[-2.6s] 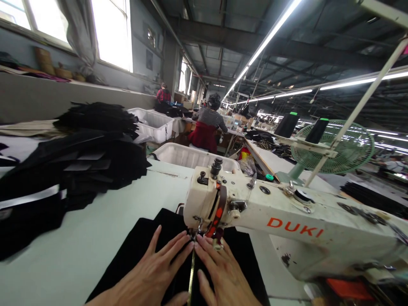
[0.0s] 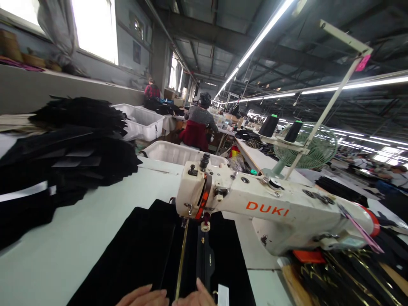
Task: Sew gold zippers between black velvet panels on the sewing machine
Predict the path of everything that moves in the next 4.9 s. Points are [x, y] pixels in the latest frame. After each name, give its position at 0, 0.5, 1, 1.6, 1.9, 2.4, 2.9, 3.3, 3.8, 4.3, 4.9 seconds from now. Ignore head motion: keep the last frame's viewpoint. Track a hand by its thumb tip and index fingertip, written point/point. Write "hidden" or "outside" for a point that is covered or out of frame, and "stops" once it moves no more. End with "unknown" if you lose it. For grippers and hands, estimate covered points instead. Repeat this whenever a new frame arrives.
black velvet panels joined by a gold zipper: hidden hidden [179, 235] [174, 220] [174, 220] [173, 220] [173, 223] [173, 219] [175, 218] [174, 214] [172, 212]

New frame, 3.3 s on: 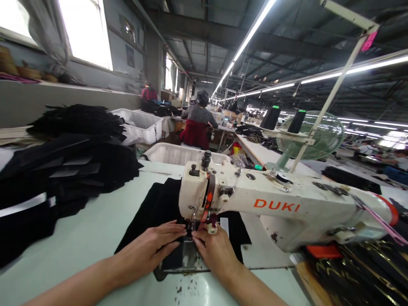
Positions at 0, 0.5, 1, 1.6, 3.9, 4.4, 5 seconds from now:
black velvet panels joined by a gold zipper: [178, 221] [181, 219] [178, 216] [177, 214] outside hidden hidden
left hand: [178, 245]/[192, 235] [174, 247]/[194, 239] [178, 243]/[195, 233] [177, 238]/[180, 229] outside unknown
right hand: [195, 238]/[191, 237] [195, 238]/[190, 236] [200, 231]/[192, 229] [209, 234]/[203, 233] unknown

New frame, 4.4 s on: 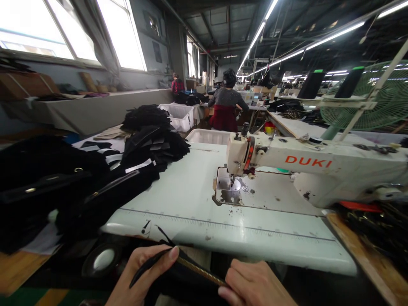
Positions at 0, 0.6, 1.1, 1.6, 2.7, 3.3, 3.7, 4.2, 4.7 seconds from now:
black velvet panels joined by a gold zipper: [194, 272] [188, 253] [188, 261] [181, 262] [207, 265] [202, 272] [191, 266] [195, 278] [194, 292]
left hand: [171, 245]/[169, 248] [188, 236]/[183, 248] [184, 239]/[179, 249] unknown
right hand: [222, 284]/[233, 293] [193, 259]/[197, 250] [196, 275]/[202, 270] [198, 268]/[201, 270] [228, 268]/[226, 259] [213, 273]/[221, 268] [215, 248]/[214, 258] [218, 263]/[232, 272] [233, 279]/[253, 292]

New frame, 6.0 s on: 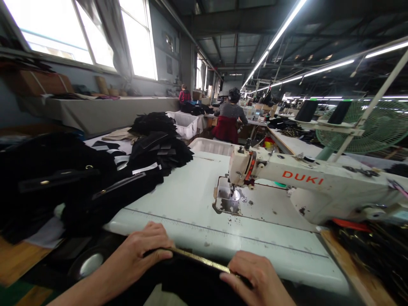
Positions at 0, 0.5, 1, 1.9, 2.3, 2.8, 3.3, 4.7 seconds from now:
black velvet panels joined by a gold zipper: [198, 269] [206, 267] [208, 264] [190, 198] [190, 199] [191, 199] [190, 201] [196, 215]
left hand: [172, 250]/[173, 254] [194, 252]/[201, 254] [202, 250]/[201, 256] [146, 218]/[169, 209] [169, 216]/[175, 214] [170, 218]/[177, 214] [150, 207]/[155, 204] [199, 215]/[202, 211]
right hand: [224, 274]/[234, 289] [228, 272]/[236, 281] [224, 266]/[227, 269] [222, 215]/[205, 208] [192, 221]/[180, 216] [186, 220]/[179, 214] [195, 220]/[178, 214] [222, 214]/[217, 216]

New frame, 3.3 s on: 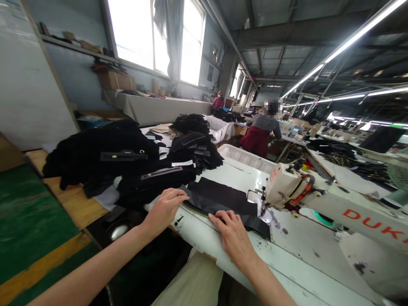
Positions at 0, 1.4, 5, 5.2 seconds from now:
black velvet panels joined by a gold zipper: [220, 207] [234, 225] [246, 163] [246, 163]
black velvet panel with pocket trim and white label: [159, 178] [159, 178] [159, 178] [194, 202]
left hand: [187, 201]/[191, 199] [247, 228]/[246, 224] [183, 168]/[179, 175] [212, 207]/[218, 195]
right hand: [223, 228]/[208, 216] [274, 236]/[263, 235] unknown

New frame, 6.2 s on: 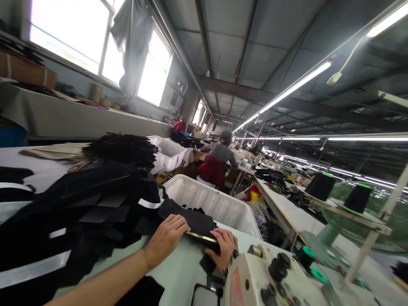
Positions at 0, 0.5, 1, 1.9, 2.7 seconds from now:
right hand: [207, 238]/[212, 233] [211, 245]/[212, 244] [209, 244]/[210, 239] [205, 243]/[203, 244] [209, 240]/[210, 243]

